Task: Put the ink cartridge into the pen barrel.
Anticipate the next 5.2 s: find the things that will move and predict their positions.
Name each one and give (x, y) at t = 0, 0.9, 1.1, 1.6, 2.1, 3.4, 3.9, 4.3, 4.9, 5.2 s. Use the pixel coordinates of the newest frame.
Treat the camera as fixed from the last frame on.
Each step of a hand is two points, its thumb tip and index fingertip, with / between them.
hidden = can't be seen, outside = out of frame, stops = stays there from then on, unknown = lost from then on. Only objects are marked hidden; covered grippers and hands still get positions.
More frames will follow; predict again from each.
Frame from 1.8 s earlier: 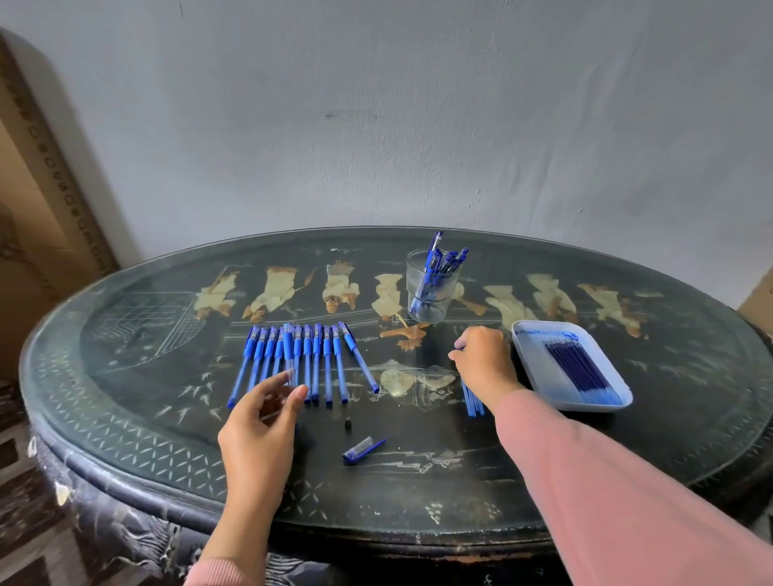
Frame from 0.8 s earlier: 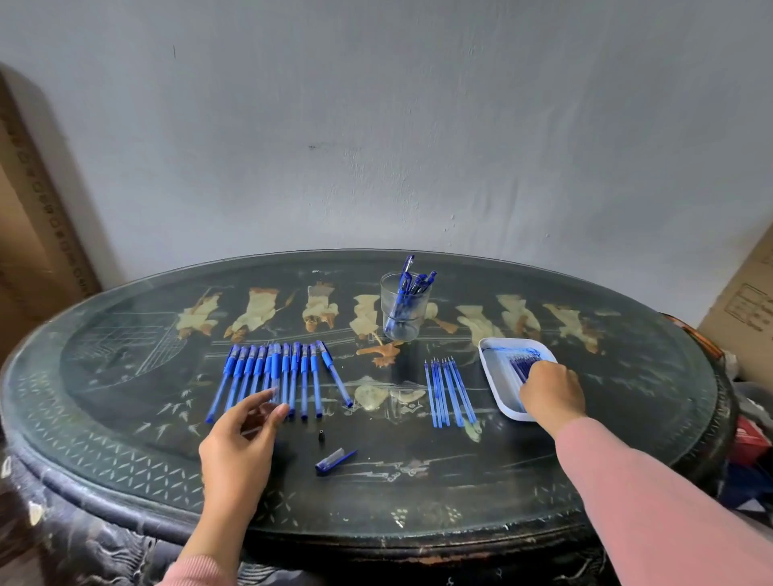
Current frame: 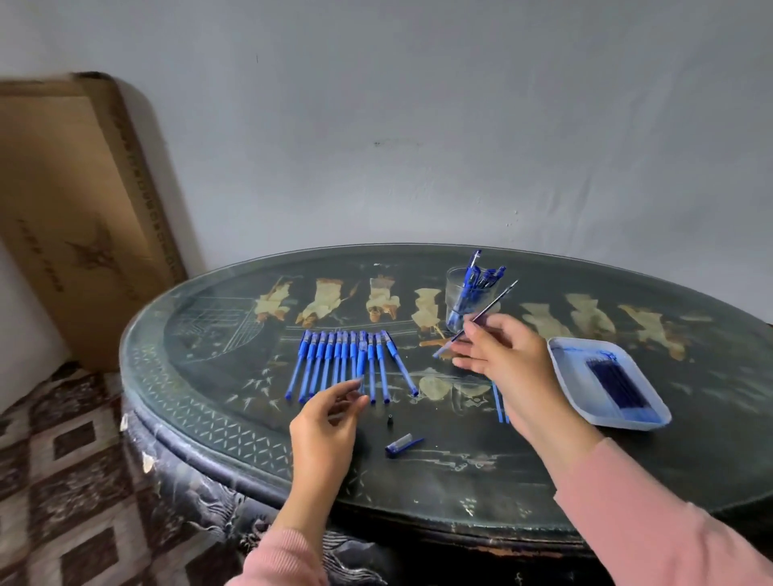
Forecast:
blue pen barrel: (360, 367) (369, 380) (368, 377) (361, 379) (369, 377) stops
dark blue ink cartridge: (476, 318) (408, 305) (381, 316) hidden hidden hidden hidden hidden hidden hidden
small metal pen tip: (390, 422) (390, 422) (390, 422) (385, 401) (401, 343) (374, 348) stops
right hand: (468, 329)/(465, 327) (400, 314)/(397, 316) (376, 333)/(375, 337) (389, 415)/(384, 405) (406, 345)/(401, 342) (357, 363)/(376, 347) (369, 355)/(384, 360) (360, 353)/(378, 343) (365, 352)/(368, 337) (367, 353)/(368, 355)

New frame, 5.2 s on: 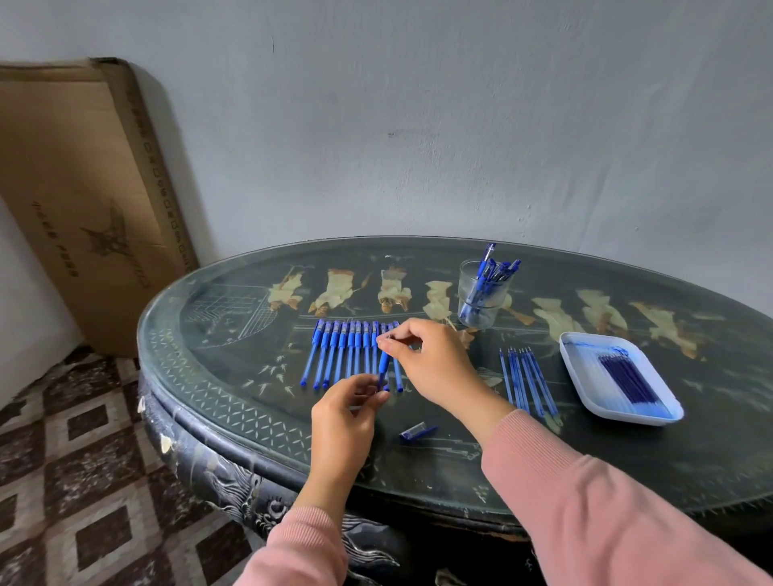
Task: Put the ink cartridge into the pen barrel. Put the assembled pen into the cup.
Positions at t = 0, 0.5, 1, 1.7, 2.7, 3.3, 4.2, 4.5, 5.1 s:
blue pen barrel: (383, 370) (380, 369) (377, 363) (389, 365) (388, 361) (549, 215) (488, 277) stops
clear and blue pen cap: (417, 433) (417, 433) (415, 431) (396, 312) (393, 332) (579, 188) (504, 262) stops
blue pen barrel: (411, 351) (411, 351) (411, 351) (411, 351) (411, 351) (411, 351) (411, 351) (411, 351) (430, 343)
left hand: (385, 399)/(380, 385) (381, 398)/(378, 385) (378, 395)/(377, 381) (387, 399)/(385, 381) (387, 400)/(384, 384) (396, 398)/(395, 395) (390, 388)/(391, 393) (391, 395)/(390, 399) (395, 410)/(391, 417)
right hand: (384, 341)/(385, 344) (377, 341)/(380, 339) (411, 436)/(403, 427) (398, 314)/(398, 305) (391, 340)/(395, 330) (573, 201)/(585, 187) (504, 245)/(513, 234) (462, 313)/(461, 308) (446, 364)/(443, 368)

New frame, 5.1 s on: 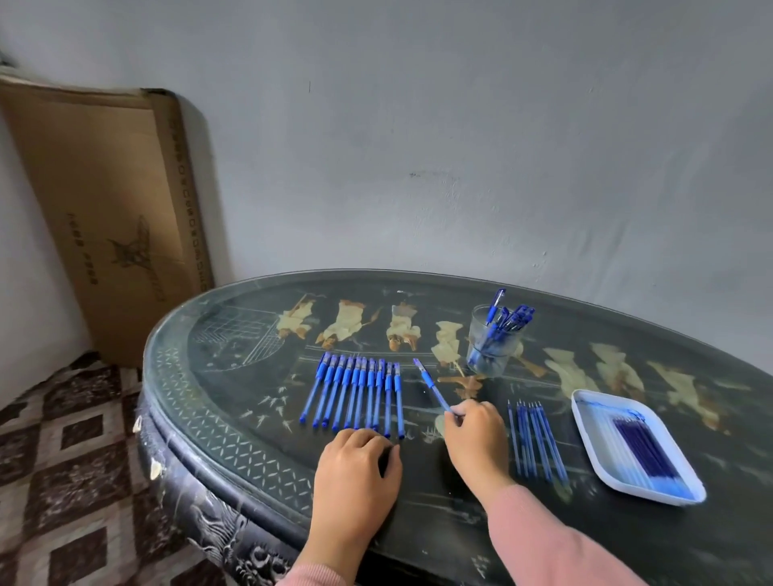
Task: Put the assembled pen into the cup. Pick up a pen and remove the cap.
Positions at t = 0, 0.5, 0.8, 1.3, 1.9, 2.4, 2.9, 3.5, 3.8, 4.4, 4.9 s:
blue pen barrel: (436, 390) (462, 481) (466, 485) (476, 483) (482, 482) (496, 479) stops
clear and blue pen cap: (419, 365) (416, 469) (424, 475) (442, 476) (445, 475) (434, 454) (399, 469) (409, 472) (429, 488) stops
left hand: (394, 459)/(390, 467) (426, 473)/(423, 460) (428, 475)/(424, 469) (443, 484)/(448, 470) (429, 456)/(432, 460) (407, 435)/(415, 456) (387, 455)/(379, 455) (396, 462)/(383, 446) (439, 479)/(428, 445) (436, 463)/(441, 470) (439, 473)/(443, 466)
right hand: (452, 413)/(448, 416) (504, 498)/(496, 490) (453, 490)/(451, 478) (460, 483)/(458, 471) (460, 483)/(464, 476) (477, 476)/(480, 480) (473, 473)/(478, 476) (469, 479)/(474, 476) (469, 481)/(473, 471) (471, 479)/(468, 476) (467, 480)/(466, 472)

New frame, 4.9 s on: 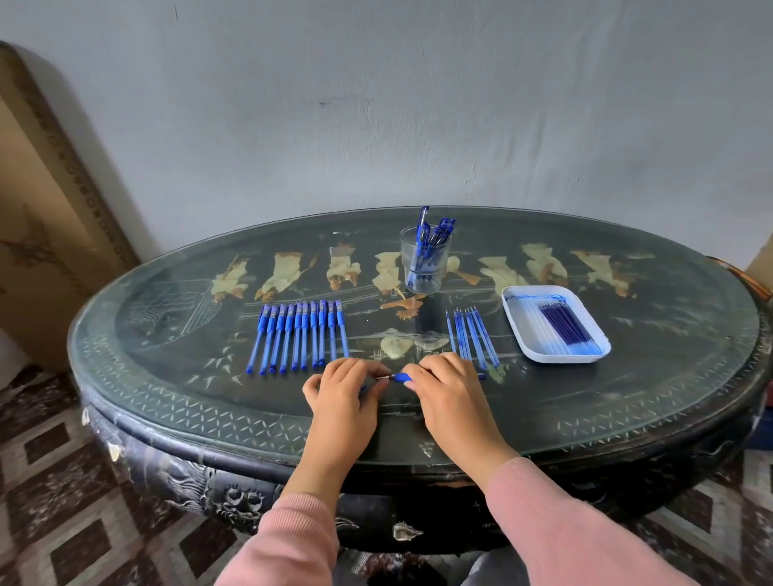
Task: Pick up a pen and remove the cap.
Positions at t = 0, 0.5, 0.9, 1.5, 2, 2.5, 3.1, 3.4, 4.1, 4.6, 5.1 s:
blue pen barrel: (425, 377) (423, 377) (424, 380) (425, 380) (422, 381) (418, 379) (417, 379) (417, 380) (417, 378) (416, 379) (431, 352)
small metal pen tip: (384, 377) (384, 374) (383, 376) (384, 377) (379, 377) (345, 364) (299, 362) (296, 389) (323, 374) (334, 384) (335, 384)
light blue ink cartridge: hidden hidden hidden hidden hidden (379, 374) (380, 371) (381, 371) (380, 369) (379, 369) (408, 323)
left hand: (384, 386)/(386, 378) (385, 382)/(384, 363) (390, 388)/(386, 371) (390, 377)/(384, 360) (389, 385)/(392, 369) (348, 367)/(344, 368) (296, 363)/(293, 365) (286, 383)/(278, 378) (331, 379)/(328, 381) (335, 383)/(334, 384) (382, 384)/(374, 358)
right hand: (410, 385)/(408, 379) (417, 387)/(410, 370) (418, 389)/(409, 373) (417, 390)/(408, 374) (415, 392)/(407, 375) (417, 390)/(409, 374) (417, 388)/(410, 373) (420, 389)/(411, 372) (417, 389)/(410, 372) (416, 390)/(410, 372) (423, 358)/(422, 343)

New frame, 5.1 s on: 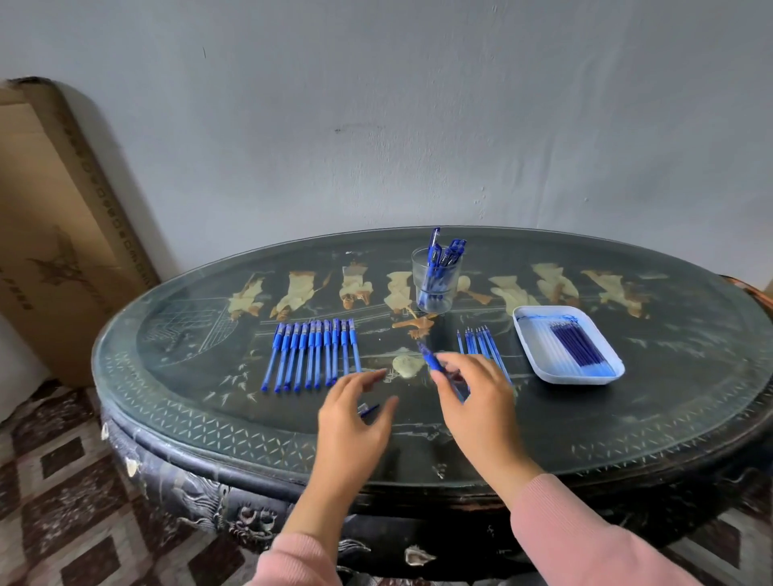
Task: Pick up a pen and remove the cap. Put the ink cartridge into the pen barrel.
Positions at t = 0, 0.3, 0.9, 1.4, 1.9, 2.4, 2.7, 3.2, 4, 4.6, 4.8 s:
blue pen barrel: (443, 372) (430, 369) (435, 375) (329, 346) (289, 344) (296, 347) (297, 347) (300, 348) (309, 350) (332, 358) (332, 358)
light blue ink cartridge: (420, 343) (434, 327) (440, 320) (486, 296) (446, 345) (447, 357) (441, 351) stops
dark blue ink cartridge: hidden hidden hidden hidden hidden hidden hidden (564, 337) (514, 283) (380, 292) (377, 293)
left hand: (395, 404)/(387, 377) (436, 410)/(431, 394) (435, 417)/(432, 403) (345, 380)/(337, 365) (300, 368)/(292, 358) (306, 370)/(298, 362) (307, 371)/(300, 363) (310, 372)/(302, 364) (316, 375)/(309, 364) (323, 388)/(324, 373) (324, 387)/(325, 373)
right hand: (435, 378)/(435, 363) (429, 367)/(431, 357) (441, 323)/(438, 325) (508, 290)/(503, 274) (448, 345)/(462, 357) (445, 349)/(460, 350) (493, 321)/(490, 332) (578, 354)/(581, 344) (518, 298)/(508, 290) (375, 299)/(373, 298) (370, 301)/(366, 299)

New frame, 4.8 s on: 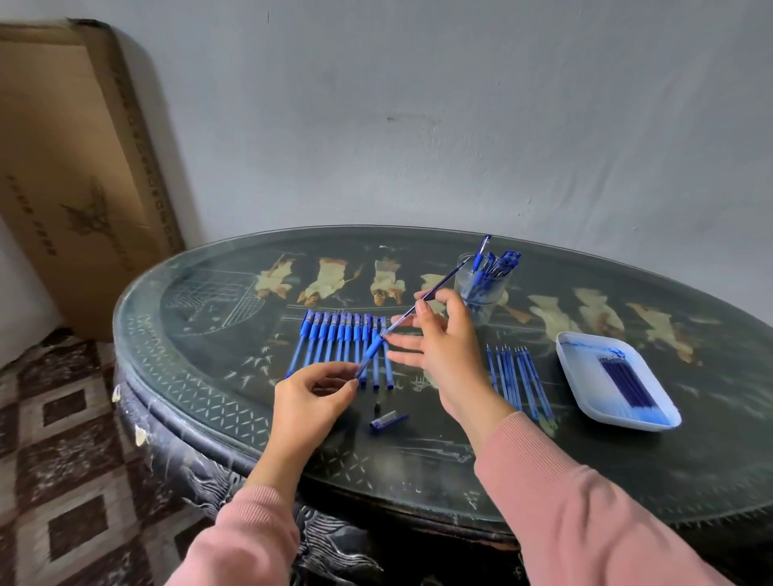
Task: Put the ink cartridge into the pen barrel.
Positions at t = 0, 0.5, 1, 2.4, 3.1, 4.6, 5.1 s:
blue pen barrel: (367, 358) (369, 358) (349, 347) (377, 360) (380, 361) (376, 361) (358, 344)
small metal pen tip: (377, 408) (377, 408) (377, 408) (403, 333) (404, 337) (397, 340) (368, 311)
dark blue ink cartridge: (429, 296) (422, 295) (356, 306) hidden hidden hidden hidden
right hand: (420, 304)/(416, 301) (411, 307)/(409, 306) (376, 391)/(374, 382) (398, 338)/(404, 339) (398, 338)/(398, 335) (395, 333)/(393, 335) (386, 426)/(377, 415)

